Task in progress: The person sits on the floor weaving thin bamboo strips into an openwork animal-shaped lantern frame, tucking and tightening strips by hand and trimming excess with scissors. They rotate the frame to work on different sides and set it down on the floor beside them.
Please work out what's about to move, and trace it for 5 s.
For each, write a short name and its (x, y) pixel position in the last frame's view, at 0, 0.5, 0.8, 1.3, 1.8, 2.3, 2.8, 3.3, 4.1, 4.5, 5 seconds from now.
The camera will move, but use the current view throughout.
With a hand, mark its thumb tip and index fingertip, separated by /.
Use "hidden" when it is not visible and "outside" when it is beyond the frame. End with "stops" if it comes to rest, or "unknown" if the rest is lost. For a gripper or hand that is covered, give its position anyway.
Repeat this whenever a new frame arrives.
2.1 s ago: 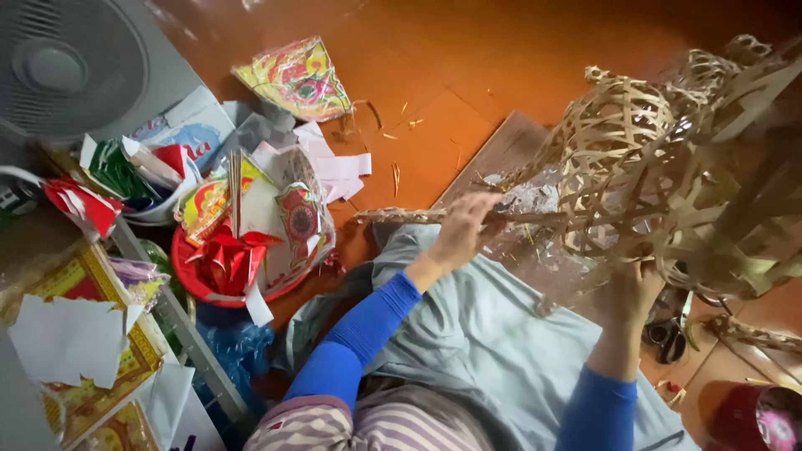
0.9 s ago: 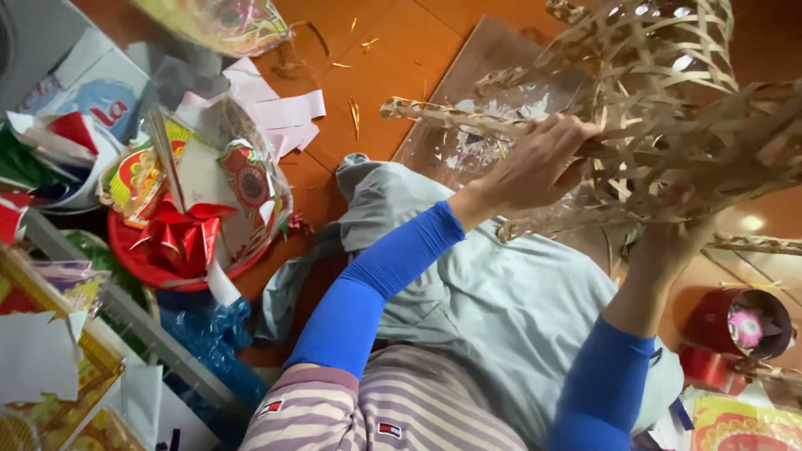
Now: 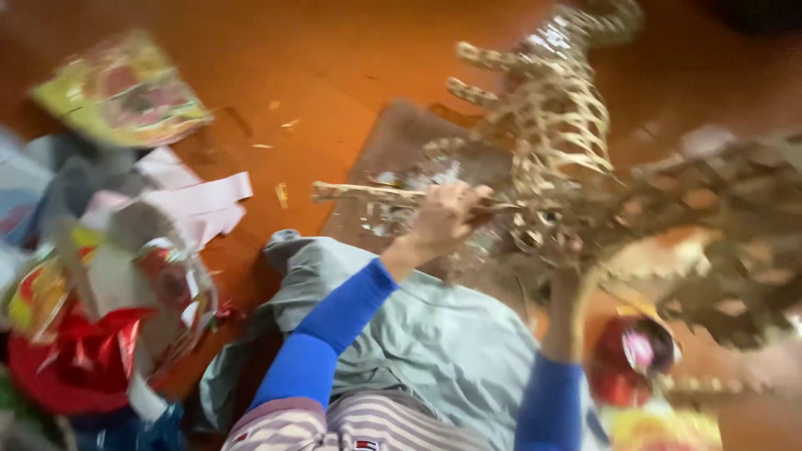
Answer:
woven bamboo animal frame: (570, 182) (568, 194) (557, 195) (548, 238) (514, 232) (503, 221) (482, 213) (523, 155) (571, 168) (528, 206) (507, 213)
left hand: (489, 219)/(486, 192) (506, 231)/(501, 224) (492, 216)/(487, 220) (487, 196)/(501, 204) (444, 207)/(445, 211) (443, 212)/(455, 198) (421, 220)/(432, 193) (451, 191)/(459, 194) (470, 211)/(472, 204) (464, 203)/(462, 205) (448, 190)/(454, 180)
right hand: (575, 239)/(580, 226) (559, 243)/(584, 230) (536, 251)/(532, 251) (557, 249)/(561, 228) (542, 255)/(543, 233) (526, 253)/(524, 232) (495, 262)/(490, 250) (644, 232)/(676, 194) (722, 206)/(646, 151) (689, 249)/(718, 212) (542, 257)/(551, 246)

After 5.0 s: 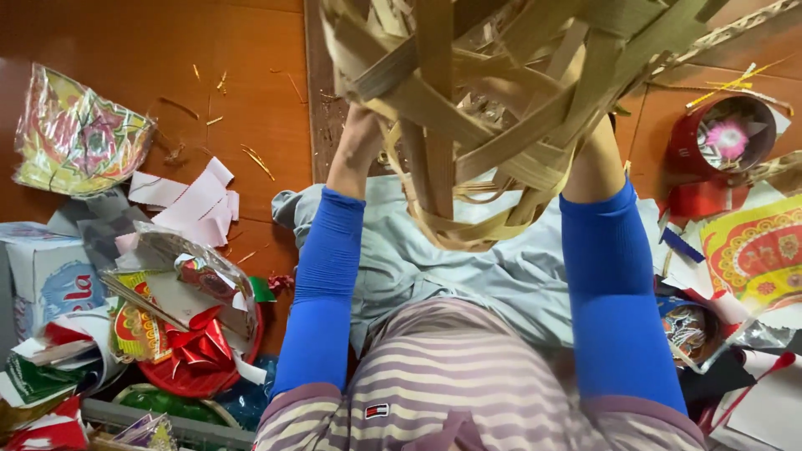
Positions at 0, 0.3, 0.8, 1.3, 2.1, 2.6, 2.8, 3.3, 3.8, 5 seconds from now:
woven bamboo animal frame: (470, 88) (474, 72) outside (164, 57) (338, 185) (370, 184) (373, 186) (376, 180) (386, 184) (358, 185)
thin orange tying string: hidden hidden hidden hidden (446, 225) (535, 221) (526, 220) (528, 224) (438, 208) (443, 201)
left hand: (391, 94)/(393, 76) (387, 92)/(393, 87) (377, 85)/(383, 75) (272, 174)/(295, 183) (418, 216)/(418, 233) (418, 234)/(420, 225) (419, 234)/(419, 229) (416, 203)/(412, 205) (440, 228)/(442, 219) (435, 213)/(433, 208)
right hand: (530, 125)/(538, 106) (542, 107)/(551, 95) (532, 85)/(534, 83) (534, 149)/(540, 145) (463, 229)/(468, 230) (451, 239)/(458, 237) (439, 234)/(446, 233) (445, 231)/(450, 233) (439, 213)/(442, 228) (447, 213)/(446, 212)

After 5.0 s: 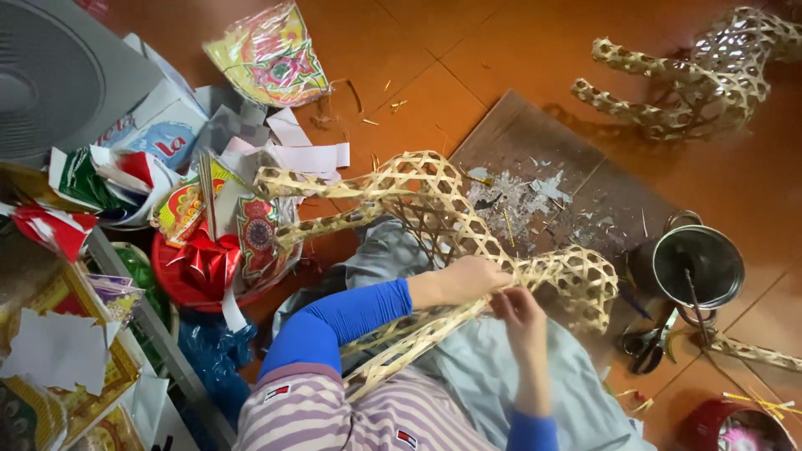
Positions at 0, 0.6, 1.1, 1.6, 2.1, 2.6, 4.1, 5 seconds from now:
woven bamboo animal frame: (457, 225) (459, 223) (461, 223) (464, 222) (463, 222) (463, 220) (461, 219) (472, 236)
thin orange tying string: (508, 286) (507, 292) (520, 288) (515, 295) (515, 295) (515, 294) (520, 289) (568, 294)
left hand: (497, 289)/(498, 284) (506, 292)/(500, 298) (512, 298)/(507, 295) (512, 302)/(500, 295) (501, 301)/(504, 300) (507, 300)/(511, 298) (492, 296)/(500, 296) (514, 291)/(516, 284)
right hand: (501, 297)/(500, 295) (514, 300)/(512, 299) (499, 304)/(503, 292) (500, 311)/(502, 303) (513, 306)/(517, 299) (507, 304)/(516, 299) (517, 298)/(522, 293) (782, 445)/outside

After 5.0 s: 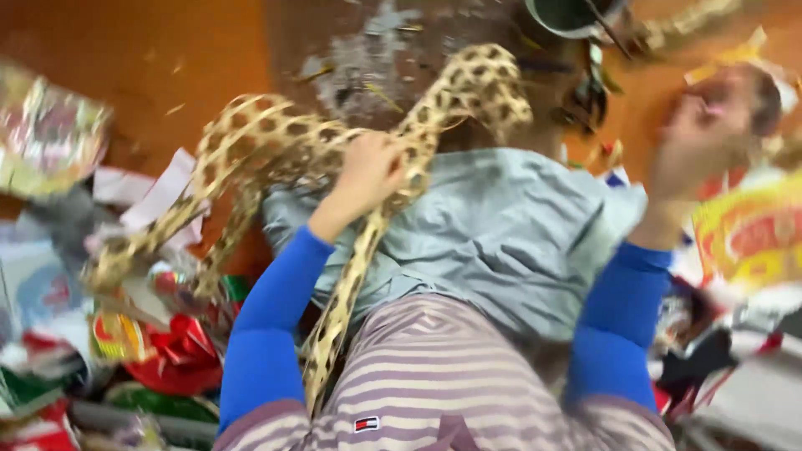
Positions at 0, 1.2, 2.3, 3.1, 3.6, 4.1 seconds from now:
woven bamboo animal frame: (332, 144) (329, 143) (317, 143) (344, 144) (327, 126) outside
red-handled scissors: hidden (636, 250) (488, 235) (475, 185) stops
thin orange tying string: (445, 128) (454, 110) (381, 98) (438, 202) (520, 175) hidden
left hand: (399, 169)/(396, 161) (391, 158)/(383, 151) (385, 126)/(386, 126) (431, 198)/(423, 192) (405, 130)/(395, 114) outside
right hand: (695, 109)/(711, 79) (626, 266)/(644, 240) (474, 232)/(483, 217) (448, 216)/(444, 208) (528, 182)/(519, 189) (479, 161)/(479, 164)

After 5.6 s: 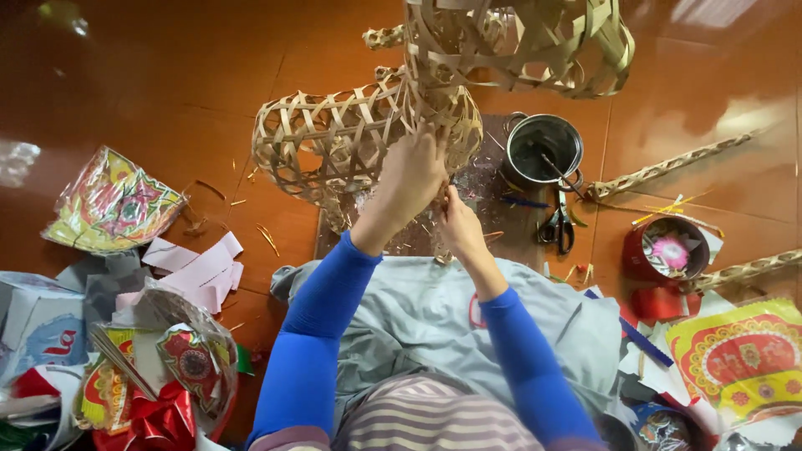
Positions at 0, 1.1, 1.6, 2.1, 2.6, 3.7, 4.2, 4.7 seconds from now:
woven bamboo animal frame: (388, 132) (377, 133) (377, 131) (375, 120) (367, 117) (353, 120) (348, 121) (342, 123)
thin orange tying string: (482, 236) (482, 124) (473, 113) (453, 116) (451, 109) (450, 108) (453, 115) (465, 108)
left hand: (445, 134)/(434, 146) (447, 141)/(444, 130) (445, 138)/(441, 124) (455, 137)/(452, 132) (449, 135)/(448, 120) (439, 130)/(434, 125) (448, 156)/(443, 140) (467, 146)/(465, 127)
right hand: (434, 203)/(443, 191) (496, 128)/(496, 123) (498, 130)/(496, 121) (453, 116)/(453, 104) (454, 114)/(448, 101) (457, 108)/(454, 104) (461, 109)/(459, 110) (462, 141)/(468, 107)

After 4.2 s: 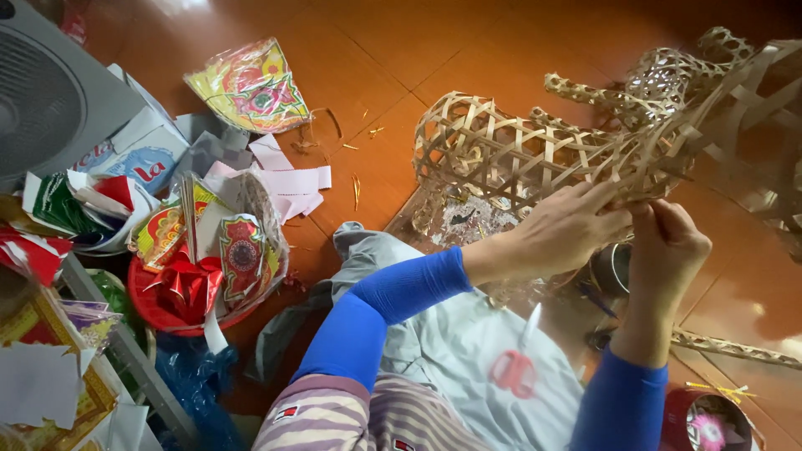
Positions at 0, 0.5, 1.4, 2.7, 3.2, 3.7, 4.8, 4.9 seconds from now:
thin orange tying string: (639, 204) (654, 205) (646, 221) (643, 208) (656, 206) (663, 207) (660, 216) (661, 209)
left hand: (620, 236)/(625, 220) (630, 236)/(641, 220) (629, 245)/(646, 221) (613, 210)/(630, 193) (620, 238)/(640, 223) (638, 225)/(637, 220) (633, 242)/(663, 215) (641, 228)/(666, 203)
right hand: (639, 203)/(636, 203) (631, 230)/(659, 206) (644, 231)/(652, 227) (656, 219)/(657, 229) (674, 210)/(675, 213) (649, 220)/(664, 218) (648, 217)/(657, 226) (654, 222)/(653, 220)

